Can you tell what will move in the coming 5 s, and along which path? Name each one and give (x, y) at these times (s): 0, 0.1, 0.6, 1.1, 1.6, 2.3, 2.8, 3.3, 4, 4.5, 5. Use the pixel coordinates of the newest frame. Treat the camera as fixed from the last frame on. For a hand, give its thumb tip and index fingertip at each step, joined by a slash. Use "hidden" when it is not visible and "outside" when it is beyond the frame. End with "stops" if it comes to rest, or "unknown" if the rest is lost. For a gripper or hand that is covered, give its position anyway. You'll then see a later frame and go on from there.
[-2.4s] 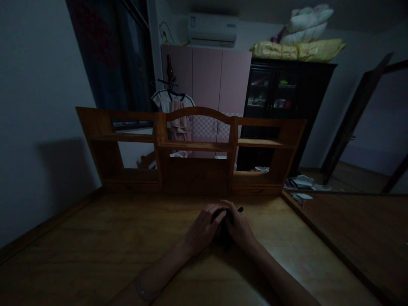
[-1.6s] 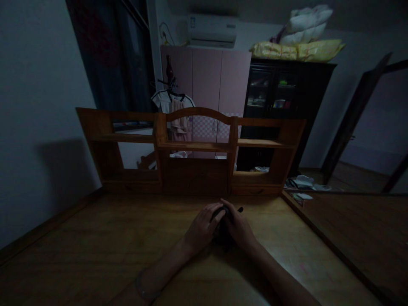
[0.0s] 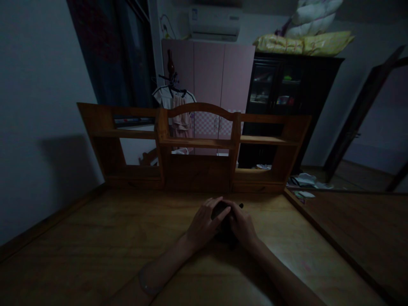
left hand: (218, 221)/(230, 209) (218, 221)/(229, 208) (220, 223)/(226, 205) (225, 222)/(222, 201) (223, 222)/(220, 201) (213, 217)/(220, 203) (217, 218)/(224, 203) (215, 217)/(227, 207) (217, 221)/(224, 208) (221, 222)/(222, 204) (217, 217)/(229, 210)
right hand: (231, 214)/(224, 202) (231, 214)/(225, 204) (233, 215)/(224, 202) (233, 211)/(228, 202) (233, 212)/(225, 201) (227, 212)/(224, 206) (230, 211)/(229, 206) (230, 211)/(231, 208) (230, 213)/(226, 206) stops

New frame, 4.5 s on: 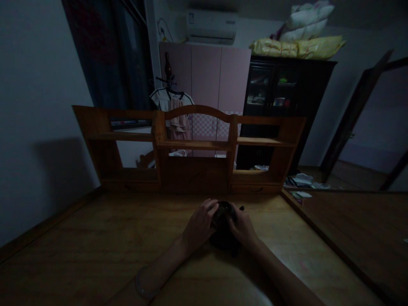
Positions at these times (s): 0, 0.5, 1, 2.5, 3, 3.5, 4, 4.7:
left hand: (218, 224)/(219, 206) (215, 219)/(227, 212) (216, 221)/(224, 208) stops

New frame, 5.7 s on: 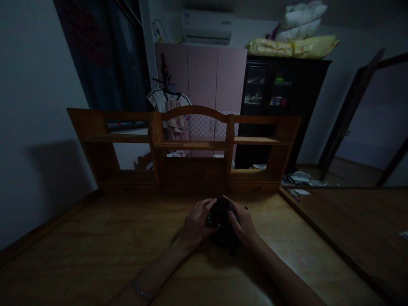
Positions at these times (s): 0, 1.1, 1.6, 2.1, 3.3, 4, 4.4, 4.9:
left hand: (221, 226)/(216, 200) (214, 220)/(216, 202) (212, 220)/(219, 204) (214, 224)/(219, 206) (213, 222)/(222, 209) (218, 225)/(223, 204) (221, 229)/(221, 203) (220, 232)/(223, 206)
right hand: (229, 211)/(224, 197) (223, 211)/(224, 196) (223, 211)/(220, 208) (222, 216)/(218, 203) (224, 213)/(219, 205) (230, 213)/(223, 204) (231, 210)/(226, 206) (230, 213)/(227, 207)

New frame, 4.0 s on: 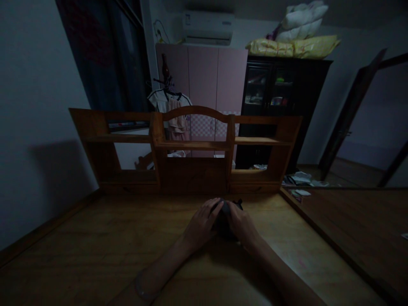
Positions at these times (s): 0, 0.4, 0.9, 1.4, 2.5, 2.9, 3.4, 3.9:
left hand: (219, 225)/(223, 204) (221, 229)/(222, 203) (221, 232)/(224, 206) (222, 235)/(224, 207) stops

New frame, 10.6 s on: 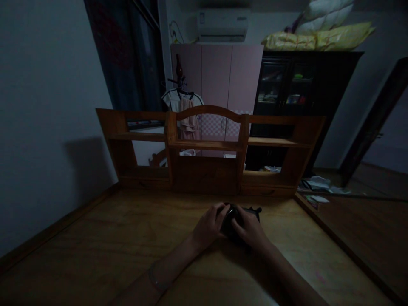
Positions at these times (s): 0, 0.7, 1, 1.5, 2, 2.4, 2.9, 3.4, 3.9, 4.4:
left hand: (229, 235)/(229, 207) (228, 226)/(237, 219) (232, 231)/(243, 225) (228, 231)/(240, 221) (228, 234)/(233, 211) (229, 234)/(232, 210) (226, 227)/(232, 210) (232, 232)/(232, 208) (229, 225)/(231, 207) (235, 234)/(232, 203)
right hand: (233, 220)/(230, 208) (234, 220)/(230, 207) (237, 222)/(233, 205) (237, 220)/(233, 208) (237, 220)/(233, 209) (237, 220)/(233, 208) (238, 220)/(233, 207) (239, 218)/(234, 209) (232, 219)/(227, 210) (246, 215)/(238, 204)

